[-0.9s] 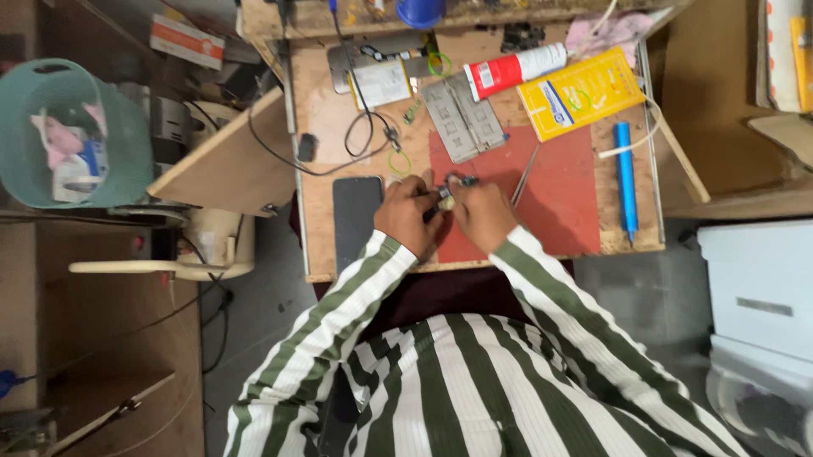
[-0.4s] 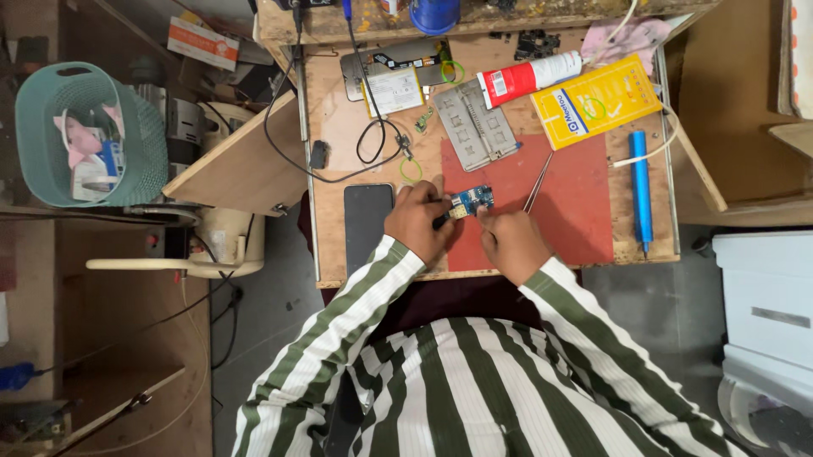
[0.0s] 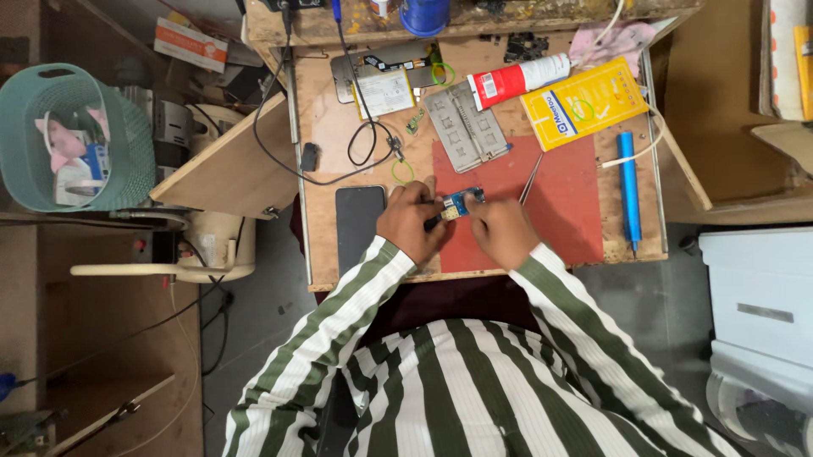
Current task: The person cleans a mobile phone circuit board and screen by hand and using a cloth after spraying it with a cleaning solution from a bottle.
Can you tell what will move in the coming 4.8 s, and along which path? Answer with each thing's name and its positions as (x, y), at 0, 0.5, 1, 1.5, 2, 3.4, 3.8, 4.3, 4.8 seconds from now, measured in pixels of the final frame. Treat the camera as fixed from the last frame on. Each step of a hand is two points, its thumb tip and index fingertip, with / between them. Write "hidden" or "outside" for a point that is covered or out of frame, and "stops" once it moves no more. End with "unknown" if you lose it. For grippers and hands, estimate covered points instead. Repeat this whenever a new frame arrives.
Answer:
black cleaning brush: hidden (499, 215) (489, 214) (485, 218) (489, 231) (544, 203) (534, 212) (503, 220) (499, 233)
left hand: (443, 226)/(443, 207) (441, 222)/(440, 202) (439, 225)/(438, 205) (441, 224)/(437, 204) (445, 226)/(441, 206) (439, 222)/(433, 190) (438, 226)/(439, 188) (433, 225)/(438, 192) (437, 226)/(438, 194)
right hand: (472, 212)/(465, 203) (486, 204)/(479, 183) (478, 207)/(472, 188) (475, 203)/(470, 185) (480, 218)/(474, 201) (534, 198)/(540, 170) (526, 211)/(535, 177) (493, 220)/(499, 182) (491, 226)/(492, 191)

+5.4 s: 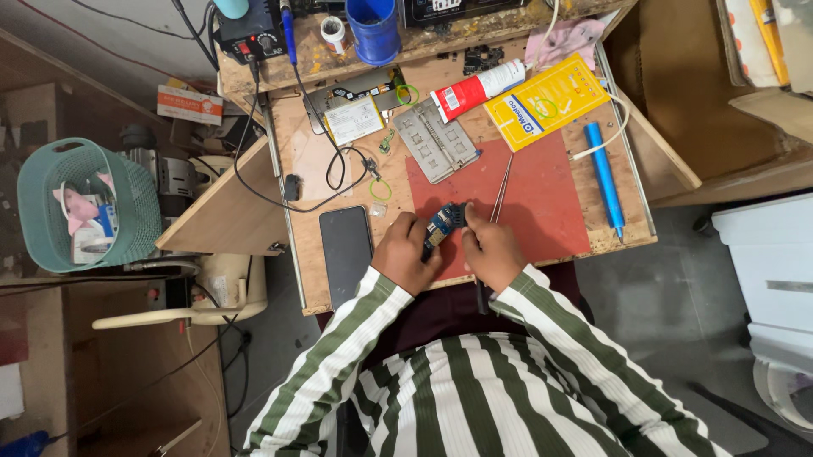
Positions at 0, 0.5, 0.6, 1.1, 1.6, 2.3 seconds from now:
black cleaning brush: (475, 260) (466, 251) (463, 248) (463, 266) (464, 264) (485, 217)
right hand: (466, 233)/(465, 205) (459, 222)/(465, 198) (458, 217)/(465, 194) (456, 235)/(462, 207) (455, 236)/(466, 206) (473, 195)/(483, 165)

